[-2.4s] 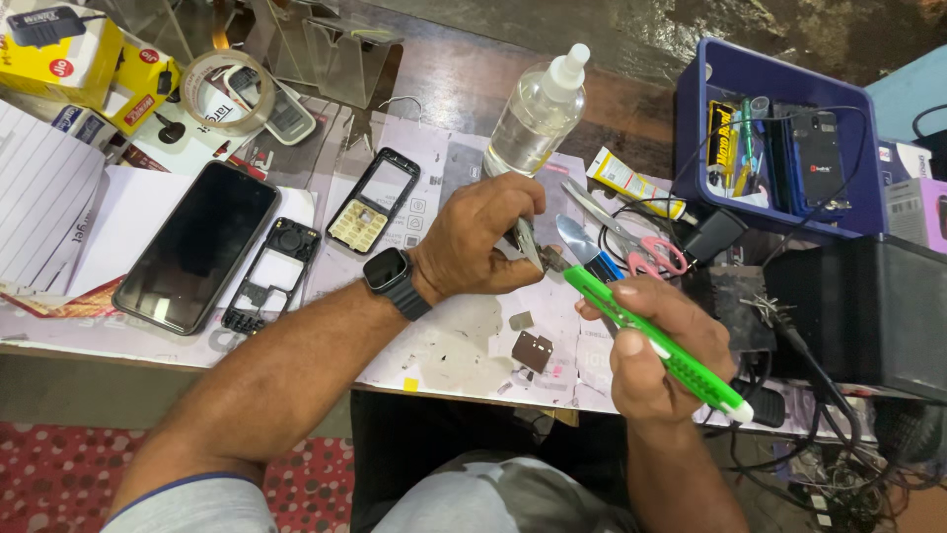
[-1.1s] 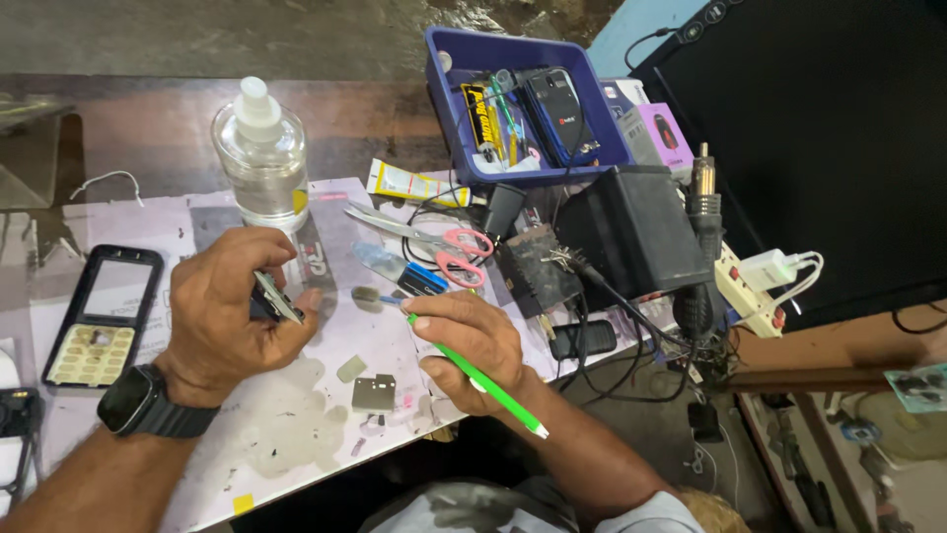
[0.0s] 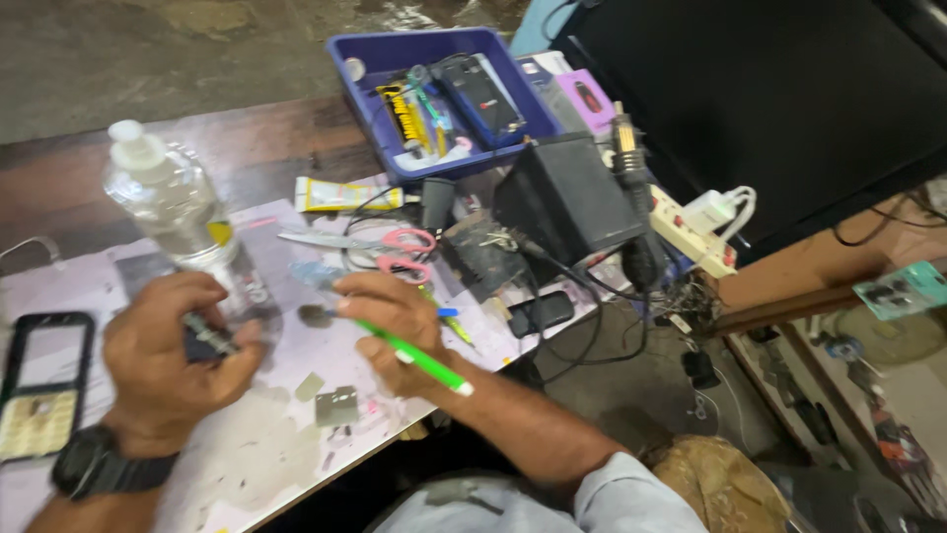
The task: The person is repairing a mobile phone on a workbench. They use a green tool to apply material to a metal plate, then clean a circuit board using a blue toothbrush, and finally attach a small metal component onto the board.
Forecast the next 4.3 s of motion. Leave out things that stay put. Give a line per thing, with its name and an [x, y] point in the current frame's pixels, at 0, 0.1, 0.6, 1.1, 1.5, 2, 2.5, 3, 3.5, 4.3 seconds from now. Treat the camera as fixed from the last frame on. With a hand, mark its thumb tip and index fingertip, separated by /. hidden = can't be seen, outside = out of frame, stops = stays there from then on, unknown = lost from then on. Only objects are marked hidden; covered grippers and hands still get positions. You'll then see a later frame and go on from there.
green utility knife: [410, 354] [410, 327] [389, 360] [355, 393] [349, 399] [350, 398] [347, 399] [349, 392] [360, 383] [350, 400]
phone circuit board: [207, 336] [210, 331] [219, 353] [218, 356] [218, 356] [220, 356] [222, 355] stops
left hand: [259, 320]/[215, 296] [252, 320]/[211, 298] [258, 349]/[194, 328] [254, 359]/[196, 329] [255, 360]/[197, 327] [257, 357]/[195, 330] [250, 356]/[192, 332] [250, 349]/[196, 331] [259, 354]/[206, 328] [258, 352]/[202, 325]
right hand: [365, 338]/[351, 307] [378, 316]/[351, 284] [311, 360]/[309, 333] [270, 375]/[263, 352] [265, 375]/[259, 357] [265, 373]/[260, 359] [265, 372]/[257, 360] [259, 369]/[253, 359] [273, 371]/[265, 355] [266, 369]/[269, 360]

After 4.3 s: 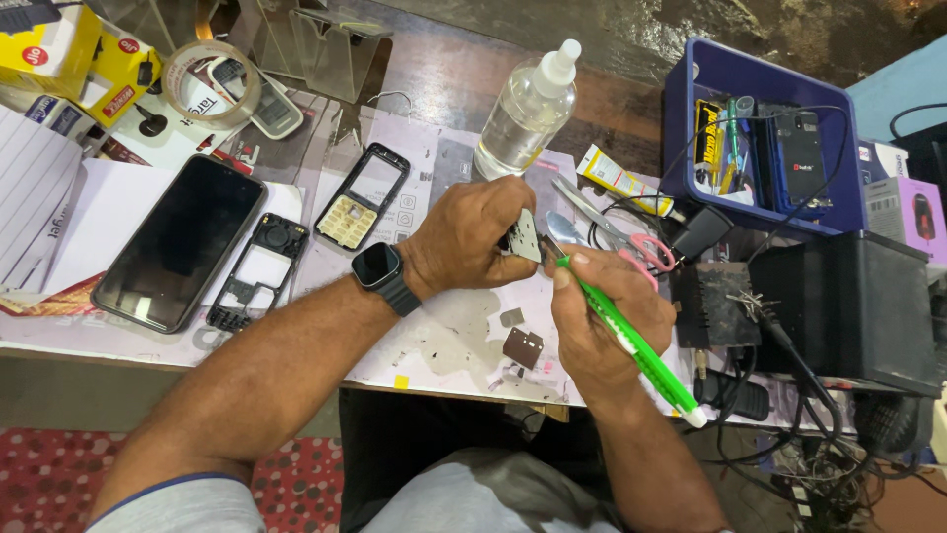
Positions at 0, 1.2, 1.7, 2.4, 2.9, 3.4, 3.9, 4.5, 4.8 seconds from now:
green utility knife: [627, 336] [636, 326] [638, 328] [635, 327] [645, 325] [638, 333] [650, 350] [641, 331] [636, 330]

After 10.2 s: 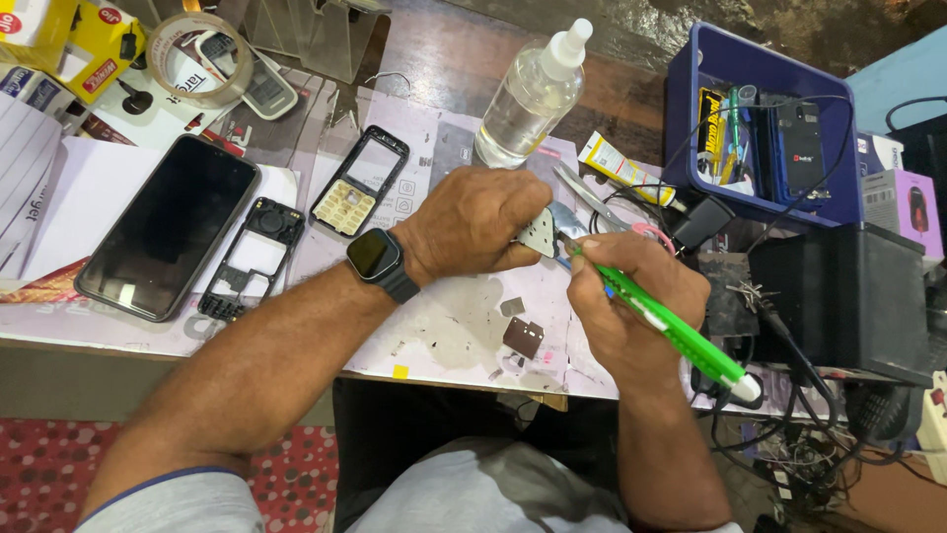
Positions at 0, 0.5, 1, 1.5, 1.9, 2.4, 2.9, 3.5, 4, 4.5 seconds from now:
green utility knife: [658, 315] [641, 315] [556, 302] stops
phone circuit board: [537, 232] [518, 212] [506, 204] [508, 215] [508, 219] [510, 223] [512, 224] stops
blue toothbrush: hidden [590, 284] [591, 280] [610, 244] [590, 238] [588, 237] [587, 241] [589, 246] stops
left hand: [538, 257]/[538, 203] [530, 230]/[529, 171] [523, 215]/[522, 177] [524, 227]/[522, 193] [517, 228]/[526, 193] [517, 240]/[532, 192] [516, 245]/[534, 195] stops
right hand: [582, 260]/[592, 249] [584, 331]/[613, 324] [594, 295]/[606, 283] [630, 271]/[638, 245] [621, 251]/[611, 240] [620, 253]/[611, 240] [619, 251]/[614, 245] [615, 251]/[612, 244] [614, 255]/[614, 247] [618, 252]/[620, 243]

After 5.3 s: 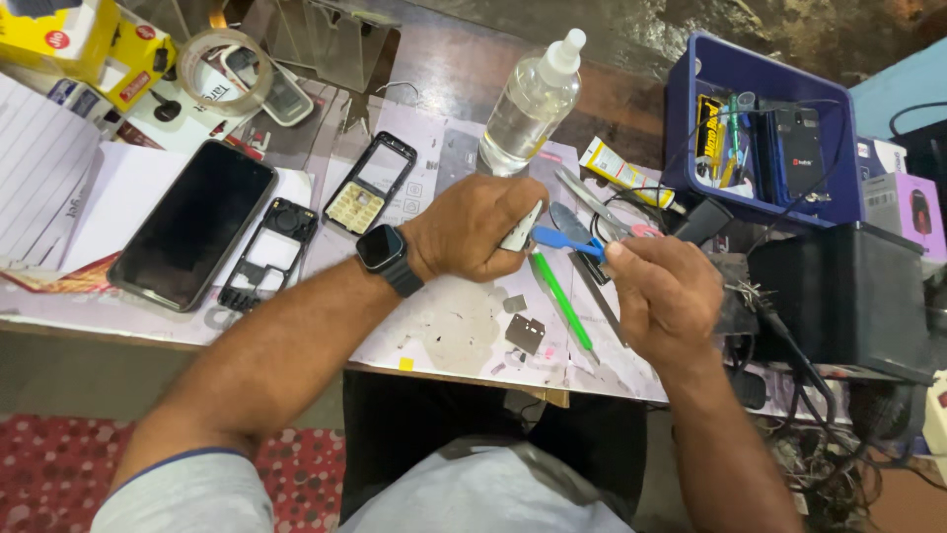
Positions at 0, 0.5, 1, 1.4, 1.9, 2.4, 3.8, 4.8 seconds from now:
phone circuit board: [521, 228] [533, 222] [527, 224] [520, 218] [521, 219] [519, 215] [517, 193] [518, 196]
blue toothbrush: [592, 249] [603, 223] [584, 220] [599, 233] [594, 233] [587, 219] [565, 195] [558, 203]
left hand: [524, 245]/[540, 202] [537, 235]/[567, 190] [551, 249]/[552, 198] [542, 222]/[546, 194] [550, 226]/[543, 205] [541, 217]/[536, 197] [550, 201]/[543, 180] [551, 205]/[541, 183]
right hand: [614, 262]/[614, 251] [616, 244]/[624, 218] [590, 221]/[594, 208] [591, 227]/[583, 217] [585, 223]/[576, 215] [585, 221]/[576, 211] [581, 200]/[573, 185] [577, 205]/[570, 192]

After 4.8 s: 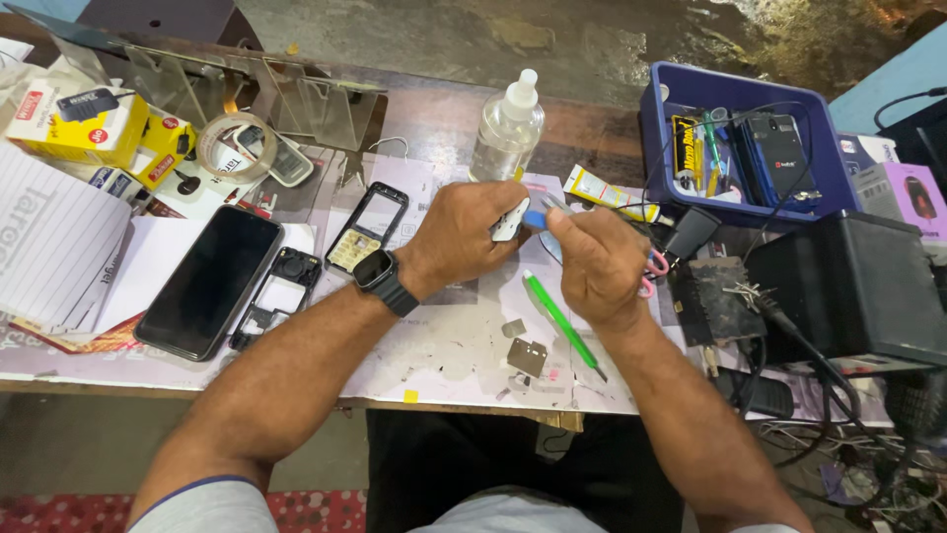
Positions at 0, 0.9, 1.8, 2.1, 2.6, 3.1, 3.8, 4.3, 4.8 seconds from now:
left hand: [541, 226]/[529, 206] [539, 228]/[524, 209] [531, 232]/[517, 213] [538, 228]/[518, 212] [534, 232]/[518, 214] stops

